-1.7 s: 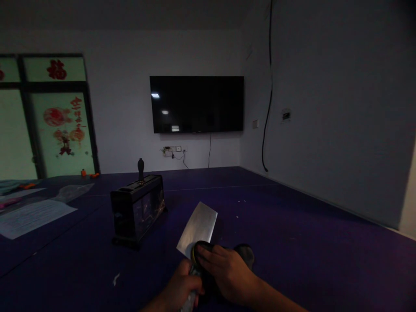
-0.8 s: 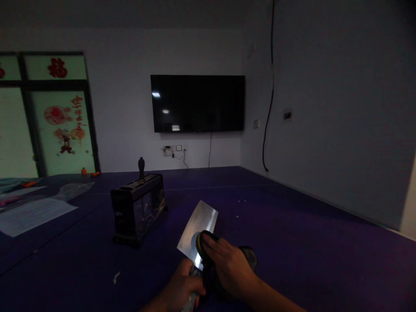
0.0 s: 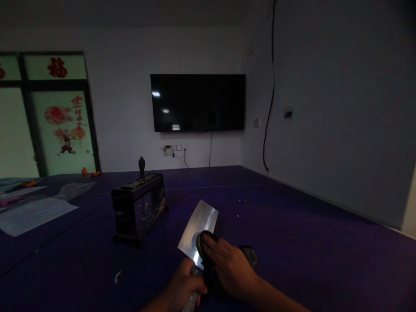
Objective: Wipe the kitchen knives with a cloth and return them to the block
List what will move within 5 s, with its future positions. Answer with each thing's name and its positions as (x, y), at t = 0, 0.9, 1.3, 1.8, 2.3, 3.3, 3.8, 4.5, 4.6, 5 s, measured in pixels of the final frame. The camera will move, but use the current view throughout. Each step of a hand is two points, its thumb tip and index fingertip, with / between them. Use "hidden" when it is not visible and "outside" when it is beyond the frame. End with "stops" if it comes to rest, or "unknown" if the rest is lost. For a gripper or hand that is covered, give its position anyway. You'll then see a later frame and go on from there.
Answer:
steel cleaver: (197, 241) (185, 232) (184, 239) (202, 240) (203, 242) (196, 241) (193, 240) stops
dark cloth with yellow edge: (220, 262) (224, 262) (226, 261) (230, 267) (229, 269) (226, 263) stops
left hand: (202, 288)/(204, 272) (197, 260)/(197, 250) (192, 258)/(193, 261) (198, 265)/(194, 246) (198, 268)/(199, 255) unknown
right hand: (219, 265)/(200, 248) (225, 261)/(205, 244) (225, 260)/(205, 243) (225, 255)/(206, 241) (226, 255)/(208, 236) (224, 260)/(205, 247) (222, 262)/(204, 252) (222, 260)/(205, 247) (222, 260)/(204, 247) (220, 263)/(203, 257)

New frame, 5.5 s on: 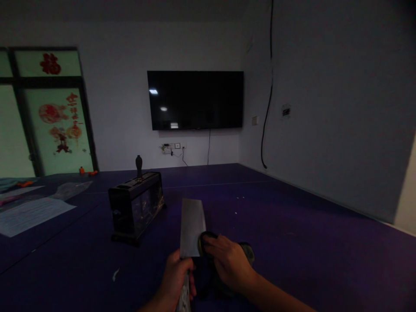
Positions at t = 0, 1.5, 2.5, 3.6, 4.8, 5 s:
steel cleaver: (192, 240) (194, 241) (198, 242) (198, 242) (198, 242) (201, 245)
right hand: (219, 259)/(202, 252) (220, 255)/(203, 249) (223, 246)/(207, 234) (223, 247)/(207, 236) (225, 245)/(210, 232) (227, 242)/(214, 224)

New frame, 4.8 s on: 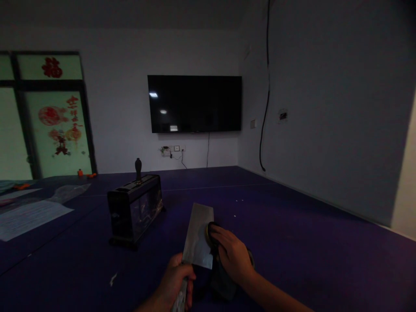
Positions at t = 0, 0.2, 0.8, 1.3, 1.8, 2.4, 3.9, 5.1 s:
steel cleaver: (197, 245) (200, 248) (200, 248) (202, 250) (202, 251) (204, 253) (195, 245) (193, 243)
left hand: (191, 273)/(194, 263) (192, 276)/(196, 266) (193, 274)/(196, 262) (193, 278)/(197, 262) (194, 279)/(198, 264) (196, 282)/(200, 268) (191, 273)/(195, 264) (190, 269)/(193, 263)
right hand: (223, 249)/(208, 236) (226, 245)/(212, 227) (225, 245)/(211, 230) (226, 244)/(214, 227) (228, 242)/(215, 225) (228, 240)/(219, 222) (220, 262)/(202, 259) (216, 263)/(200, 261)

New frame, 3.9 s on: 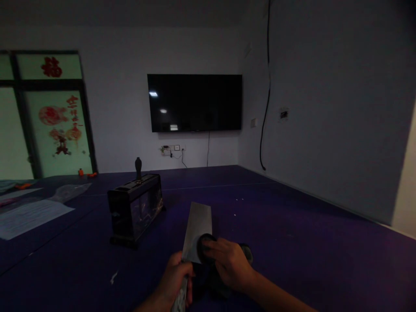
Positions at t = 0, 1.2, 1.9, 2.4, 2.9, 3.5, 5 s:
steel cleaver: (195, 244) (193, 242) (195, 243) (198, 245) (196, 244) (198, 246) (201, 249)
right hand: (219, 261)/(202, 257) (215, 262)/(199, 260) (218, 262)/(201, 255) (220, 254)/(203, 247) (220, 259)/(203, 251) (221, 253)/(203, 241) (222, 248)/(207, 236)

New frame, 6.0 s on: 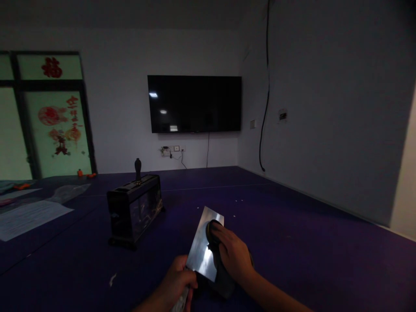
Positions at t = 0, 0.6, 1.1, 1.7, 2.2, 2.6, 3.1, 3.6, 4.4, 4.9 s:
dark cloth with yellow edge: (222, 259) (225, 257) (224, 258) (225, 257) (226, 256) (224, 258) (220, 263) (216, 268) stops
right hand: (224, 245)/(210, 232) (226, 240)/(215, 226) (226, 242)/(214, 229) (227, 241)/(215, 226) (229, 240)/(218, 223) (226, 242)/(214, 228) (216, 258)/(200, 250) (206, 275)/(196, 270) (213, 268)/(197, 261) (207, 279)/(196, 272)

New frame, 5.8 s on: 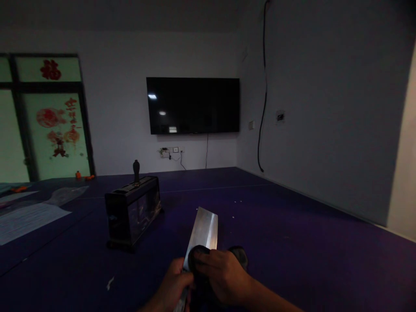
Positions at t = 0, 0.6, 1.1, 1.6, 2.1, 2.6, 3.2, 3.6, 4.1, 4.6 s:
steel cleaver: (199, 249) (199, 251) (200, 252) (200, 252) (203, 257) (204, 257) (205, 258) stops
dark cloth with yellow edge: (214, 271) (215, 269) (216, 268) (216, 269) (220, 264) (219, 267) (221, 263) stops
left hand: (193, 281)/(196, 273) (193, 283)/(199, 272) (194, 284)/(197, 270) (193, 286)/(198, 275) (195, 291)/(200, 282) (195, 289)/(199, 277) (194, 294)/(200, 278) (194, 291)/(198, 276) (194, 295)/(200, 278) (196, 293)/(199, 279)
right hand: (206, 279)/(194, 273) (213, 267)/(196, 258) (215, 265)/(197, 253) (214, 266)/(197, 255) (219, 255)/(203, 239) (218, 259)/(201, 247) (221, 252)/(206, 234) (218, 257)/(202, 241) (221, 249)/(209, 231) (221, 254)/(205, 236)

